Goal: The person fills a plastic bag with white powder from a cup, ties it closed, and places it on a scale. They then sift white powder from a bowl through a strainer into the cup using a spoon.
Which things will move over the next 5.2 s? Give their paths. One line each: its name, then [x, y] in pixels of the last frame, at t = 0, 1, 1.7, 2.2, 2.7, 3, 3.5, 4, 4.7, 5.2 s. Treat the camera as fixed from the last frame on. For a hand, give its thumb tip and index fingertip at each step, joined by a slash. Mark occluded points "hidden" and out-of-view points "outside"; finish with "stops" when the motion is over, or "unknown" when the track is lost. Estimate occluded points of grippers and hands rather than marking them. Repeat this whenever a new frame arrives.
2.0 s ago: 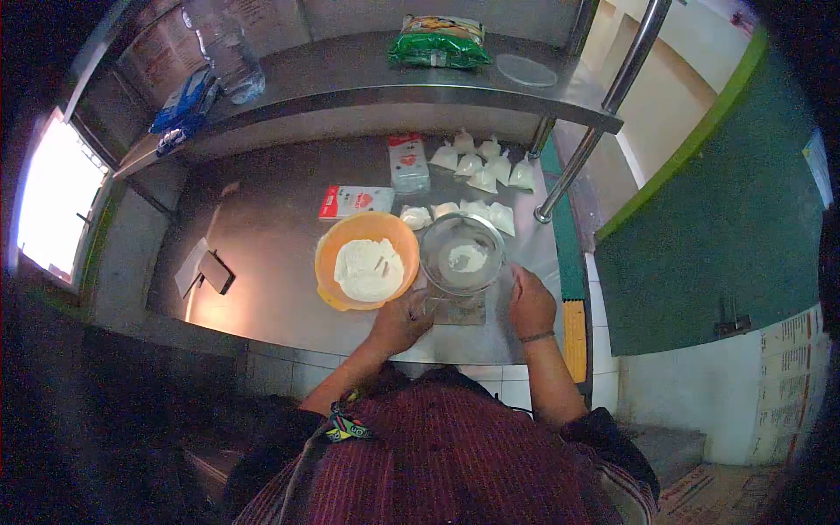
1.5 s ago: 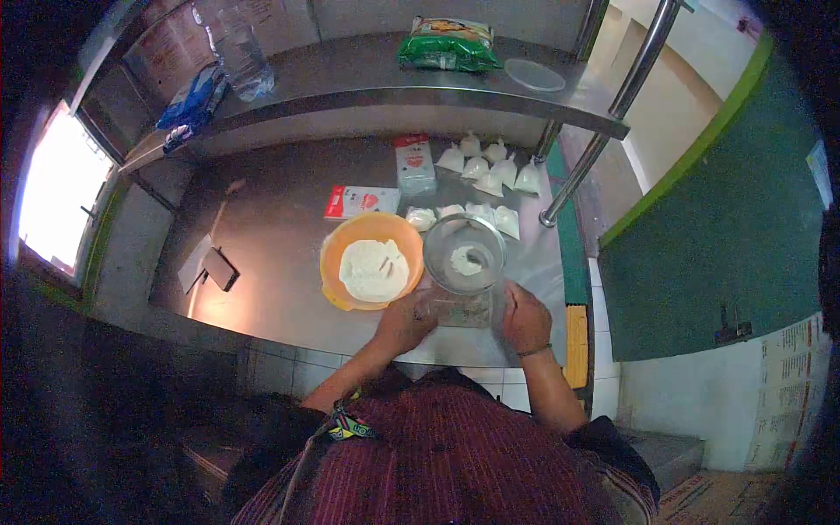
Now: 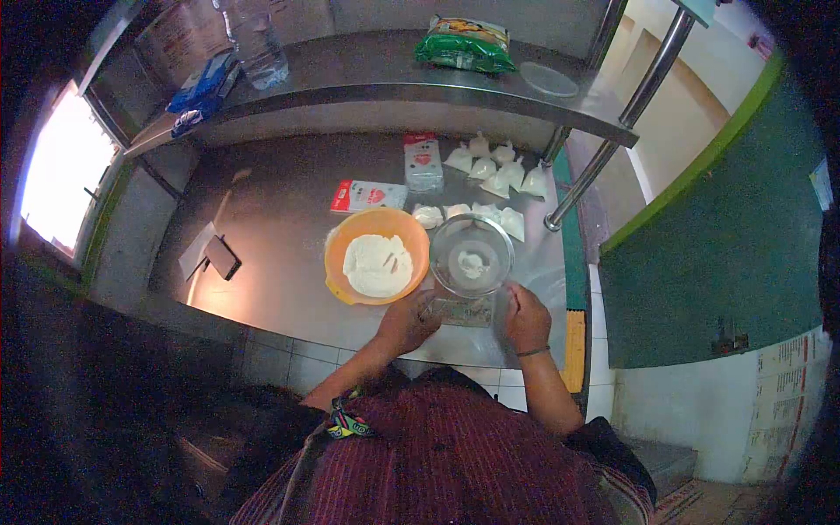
metal mesh strainer: [471, 255] [470, 255] [474, 257] [475, 256] [477, 256] [443, 256] [342, 249] [345, 238] [352, 238] [335, 229]
metal spoon: [491, 274] [483, 280] [503, 269] [497, 271] [502, 266] [494, 254] [415, 252] [400, 266] [391, 289] [398, 287]
left hand: [439, 313]/[439, 286] [438, 317]/[437, 293] [443, 316]/[445, 289] [443, 315]/[445, 292] [441, 319]/[446, 290] [409, 324]/[408, 292] [325, 316]/[318, 291] [326, 301]/[322, 277] [332, 298]/[331, 279] [317, 290]/[314, 263]
right hand: [515, 292]/[511, 279] [509, 300]/[506, 288] [517, 287]/[517, 278] [516, 290]/[515, 279] [525, 287]/[522, 275] [520, 281]/[513, 270] [438, 263]/[441, 252] [416, 271]/[417, 266] [405, 284]/[405, 286] [423, 287]/[417, 292]

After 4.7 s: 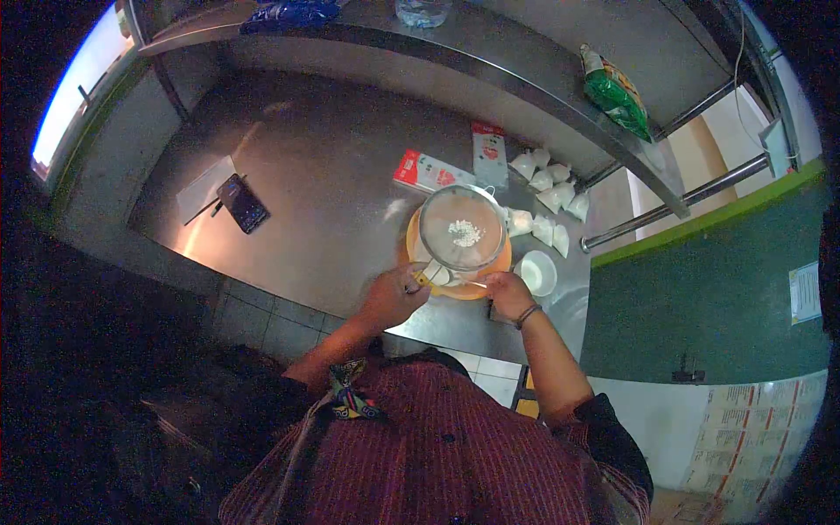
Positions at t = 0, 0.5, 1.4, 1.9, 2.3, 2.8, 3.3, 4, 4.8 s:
metal mesh strainer: [462, 228] [448, 214] [535, 249] [553, 262] [562, 265] [564, 270] [556, 272] [559, 270] [563, 268]
metal spoon: [467, 282] [481, 283] [559, 280] [577, 284] [568, 283] [570, 287] [563, 287] [569, 285] [576, 285]
left hand: [428, 288]/[422, 264] [412, 276]/[410, 244] [491, 296]/[489, 269] [516, 304]/[512, 278] [531, 308]/[530, 287] [531, 313]/[534, 291] [524, 314]/[525, 290] [530, 313]/[526, 292] [534, 309]/[530, 288]
right hand: [485, 281]/[481, 282] [509, 289]/[498, 291] [581, 300]/[571, 296] [585, 309]/[588, 294] [577, 311]/[578, 297] [579, 307]/[579, 295] [571, 314]/[572, 299] [577, 312]/[579, 298] [583, 310]/[584, 297]

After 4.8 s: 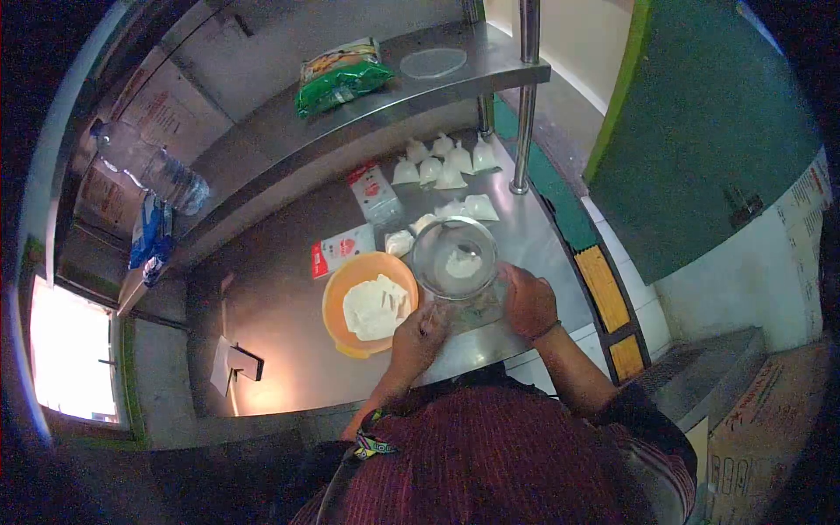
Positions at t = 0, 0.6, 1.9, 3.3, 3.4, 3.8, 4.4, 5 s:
metal spoon: [483, 261] [484, 258] [478, 263] [482, 256] [486, 256] [484, 264] [454, 265] [380, 291]
left hand: [446, 321]/[435, 302] [444, 319]/[433, 301] [440, 326]/[430, 308] [450, 323]/[440, 304] [451, 323]/[441, 305] [450, 324]/[440, 306] [441, 330]/[434, 308] [432, 337]/[427, 327]
right hand: [511, 280]/[505, 265] [507, 284]/[502, 266] [506, 283]/[497, 264] [518, 275]/[505, 256] [520, 275]/[507, 258] [520, 283]/[507, 270] [487, 274]/[483, 265] [392, 282]/[393, 277]

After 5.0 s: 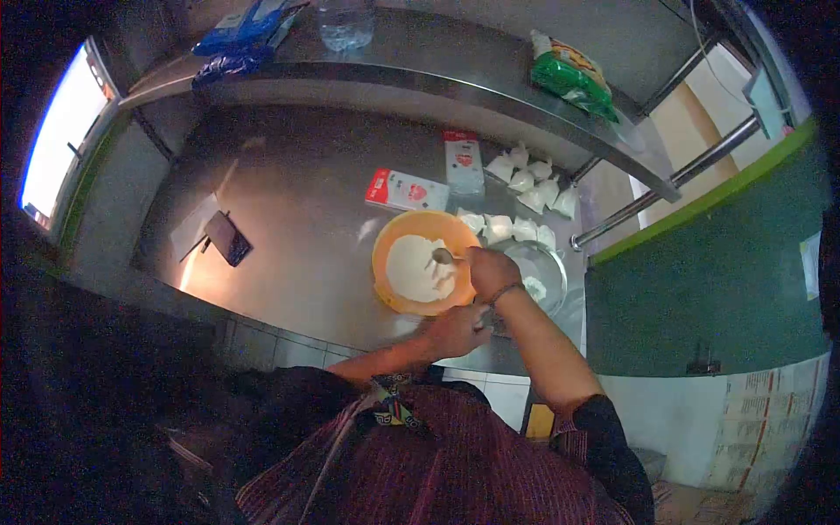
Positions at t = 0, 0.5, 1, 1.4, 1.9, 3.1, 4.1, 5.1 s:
metal spoon: [454, 259] [442, 267] [434, 286] [444, 276] [478, 271] [536, 289] [524, 295] [536, 293]
left hand: [490, 328]/[484, 315] [488, 331]/[492, 310] [485, 332]/[484, 316] [482, 332]/[485, 312] [482, 331]/[490, 308] [484, 314]/[486, 289] [489, 316]/[491, 293] [490, 314]/[494, 294]
right hand: [474, 259]/[472, 254] [469, 270]/[467, 266] [457, 282]/[447, 284] [472, 278]/[470, 281] [504, 289]/[499, 290] [548, 321]/[550, 302] [531, 330]/[535, 310] [543, 326]/[547, 305]

